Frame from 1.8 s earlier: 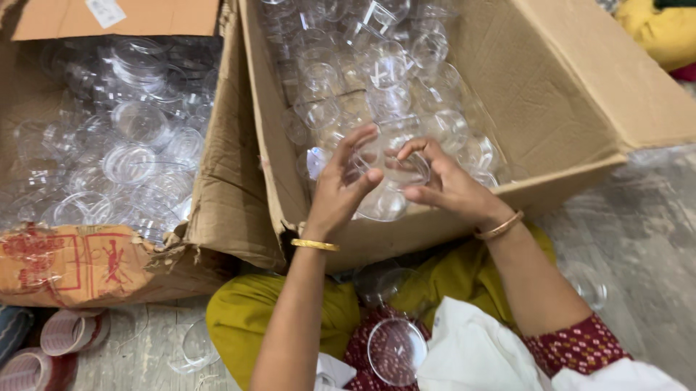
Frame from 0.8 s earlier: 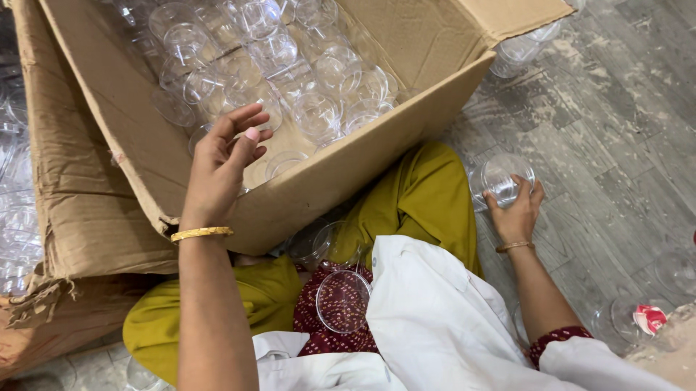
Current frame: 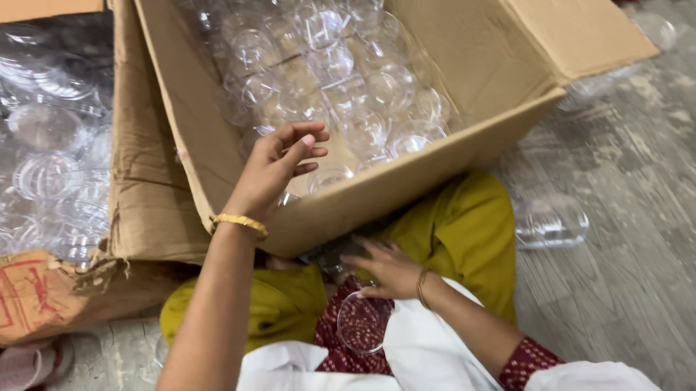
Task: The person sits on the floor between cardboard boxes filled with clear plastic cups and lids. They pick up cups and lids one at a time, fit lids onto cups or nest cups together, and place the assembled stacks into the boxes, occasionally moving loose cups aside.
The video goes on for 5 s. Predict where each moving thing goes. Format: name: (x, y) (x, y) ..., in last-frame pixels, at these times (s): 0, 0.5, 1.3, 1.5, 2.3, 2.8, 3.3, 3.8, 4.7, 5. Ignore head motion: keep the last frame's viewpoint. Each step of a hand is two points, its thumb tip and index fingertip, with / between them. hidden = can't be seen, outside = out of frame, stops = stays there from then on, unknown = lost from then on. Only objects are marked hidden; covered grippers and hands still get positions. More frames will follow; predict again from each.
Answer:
clear plastic cup: hidden (340, 124) (288, 107) (300, 125) (308, 136) (328, 100) (568, 213) (564, 210) (585, 219) (585, 219)
clear round plastic lid: (346, 258) (381, 271) (317, 97) (326, 115) (322, 129) (353, 95) (580, 210) (577, 205) (593, 217) (593, 217)
left hand: (312, 143)/(321, 130) (347, 160)/(350, 145) (263, 93)/(253, 71) (270, 110)/(274, 99) (287, 105)/(300, 107) (290, 89)/(283, 62) (294, 113)/(280, 95) (300, 117)/(291, 102) (309, 126)/(303, 110) (318, 137)/(312, 121)
right hand: (362, 297)/(344, 258) (384, 281)/(381, 267) (324, 137)/(335, 99) (336, 156)/(343, 78) (330, 170)/(324, 86) (357, 118)/(369, 45) (550, 233)/(589, 183) (548, 231)/(582, 179) (356, 144)/(342, 113) (394, 165)/(374, 140)

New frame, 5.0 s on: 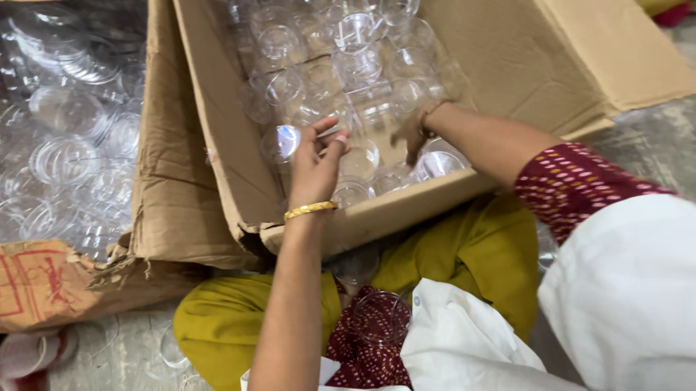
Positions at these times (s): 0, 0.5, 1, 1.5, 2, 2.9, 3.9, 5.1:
clear plastic cup: (400, 179) (389, 189) (339, 117) (295, 91) (323, 112) (344, 134) (343, 137) (338, 168)
clear round plastic lid: hidden hidden (353, 265) (352, 266) (366, 88) (366, 131) (366, 132) (360, 161)
left hand: (340, 140)/(335, 122) (356, 150)/(347, 130) (284, 117)/(304, 98) (238, 120)/(281, 88) (290, 121)/(302, 73) (331, 112)/(342, 109) (326, 116)/(331, 109) (357, 181)/(345, 114)
right hand: (410, 171)/(391, 144) (411, 202)/(377, 173) (370, 136)/(370, 61) (363, 271)/(359, 264) (378, 100)/(379, 80) (365, 172)/(366, 80) (369, 179)/(365, 90) (373, 205)/(348, 125)

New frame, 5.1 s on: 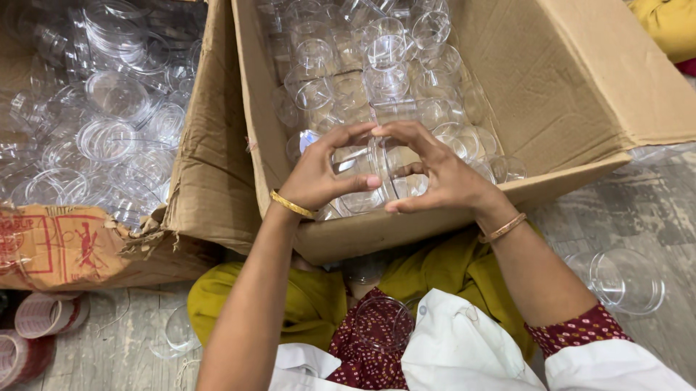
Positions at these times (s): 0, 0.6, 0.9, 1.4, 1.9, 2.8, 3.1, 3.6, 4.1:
clear plastic cup with lid: (601, 278) (601, 278) (601, 278) (601, 278) (601, 278) (683, 179) hidden hidden hidden
clear plastic cup: (625, 281) (625, 281) (625, 281) (625, 281) (625, 281) outside hidden hidden hidden
clear round plastic lid: (633, 282) (633, 282) (633, 282) (633, 282) (633, 282) outside hidden hidden hidden
clear plastic cup: (361, 174) (362, 170) (604, 203) (640, 271) (645, 278) outside outside outside (679, 231)
clear round plastic lid: (383, 169) (381, 164) (635, 206) (653, 269) (657, 278) outside outside outside (695, 227)
clear plastic cup with lid: (580, 273) (580, 273) (580, 273) (580, 273) (580, 273) (647, 181) hidden hidden hidden
left hand: (379, 187)/(373, 124) (377, 173)/(373, 123) (355, 147)/(348, 110) (351, 155)/(352, 134) (352, 160)/(354, 140) (329, 182)/(331, 161) (322, 191)/(323, 169) (316, 188)/(317, 166) (310, 174)/(309, 156)
right hand: (391, 212)/(377, 133) (379, 206)/(374, 118) (598, 237)/(676, 161) (608, 289)/(666, 240) (565, 312)/(610, 316) (601, 199)/(638, 204) (637, 166)/(634, 159) (559, 274)/(552, 271) outside/(677, 222)

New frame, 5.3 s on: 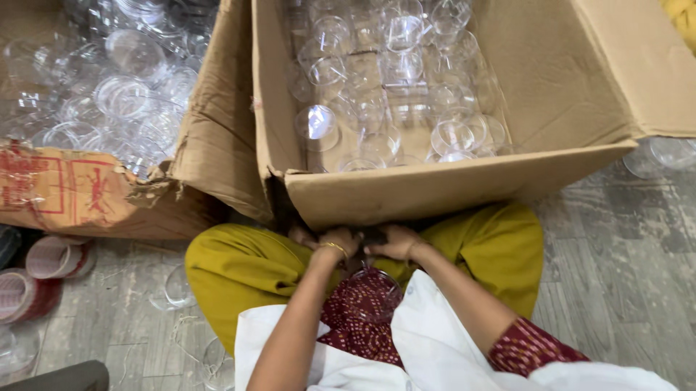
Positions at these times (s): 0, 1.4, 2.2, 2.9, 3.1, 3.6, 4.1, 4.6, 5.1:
bunch of clear plastic lids: hidden hidden hidden hidden (176, 157) (175, 153) (180, 143) (183, 130) (158, 63)
left hand: (361, 234)/(349, 238) (172, 131)/(167, 107) (169, 121)/(157, 125) (145, 141)/(142, 151) (167, 143)/(143, 139) (175, 133)/(135, 144) (176, 129)/(147, 139) (189, 117)/(155, 112) (172, 70)/(146, 60)
right hand: (366, 251)/(371, 232) (275, 192)/(270, 183) (257, 173)/(267, 172) (258, 178)/(264, 177) (263, 179)/(265, 181) (265, 180)/(269, 180) (266, 176)/(271, 177) (268, 115)/(270, 122) (318, 68)/(319, 60)

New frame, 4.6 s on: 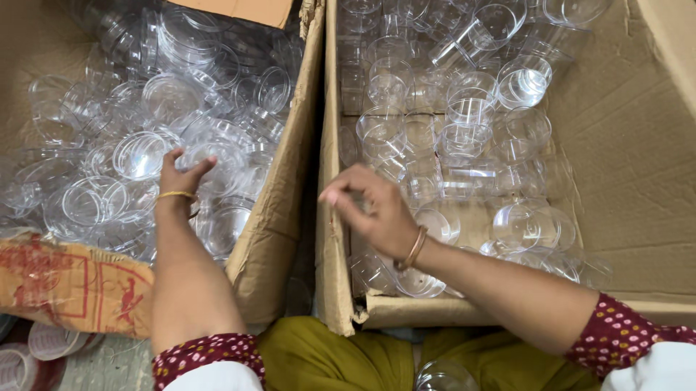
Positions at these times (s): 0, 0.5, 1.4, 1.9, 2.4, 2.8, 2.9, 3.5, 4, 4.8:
bunch of clear plastic lids: (209, 168) (194, 107) (446, 377) (446, 377) (446, 377) (446, 377) (446, 377) (446, 377) hidden hidden
bunch of clear plastic lids: hidden hidden hidden (237, 186) (231, 204) (230, 209) (232, 209) (212, 208) outside hidden
left hand: (218, 160)/(181, 148) (211, 120)/(183, 106) (246, 196)/(244, 166) (255, 209)/(256, 178) (238, 232)/(252, 198) (239, 232)/(249, 199) (239, 232)/(251, 199) (215, 213)/(233, 183) outside (254, 132)/(277, 103)
right hand: (325, 202)/(324, 206) (373, 134)/(374, 124) (372, 146)/(376, 133) (364, 159)/(366, 147) (361, 164)/(360, 158) (359, 173)/(358, 164) (360, 172)/(358, 164) (362, 167)/(360, 158) (369, 165)/(368, 146) (357, 206)/(355, 172)

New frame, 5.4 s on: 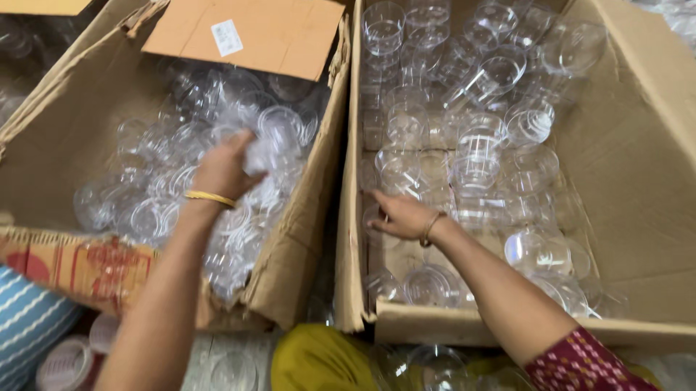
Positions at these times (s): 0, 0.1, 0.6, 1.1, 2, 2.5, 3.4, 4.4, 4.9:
bunch of clear plastic lids: (256, 141) (259, 161) (418, 386) hidden hidden hidden hidden hidden hidden
bunch of clear plastic lids: hidden hidden hidden (251, 162) (267, 176) (282, 183) outside hidden hidden
left hand: (266, 174)/(254, 139) (256, 183)/(237, 135) (343, 385)/(389, 340) (255, 156)/(223, 165) (279, 181)/(260, 171) (279, 185)/(275, 167) (397, 358)/(446, 318) (260, 196)/(258, 178) (301, 187)/(281, 147)
right hand: (372, 225)/(367, 189) (371, 223)/(367, 188) (377, 227)/(372, 194) (377, 251)/(373, 213) (372, 259)/(374, 217) (376, 256)/(376, 211) (384, 228)/(381, 189) (379, 271)/(380, 240) (380, 278)/(389, 257)

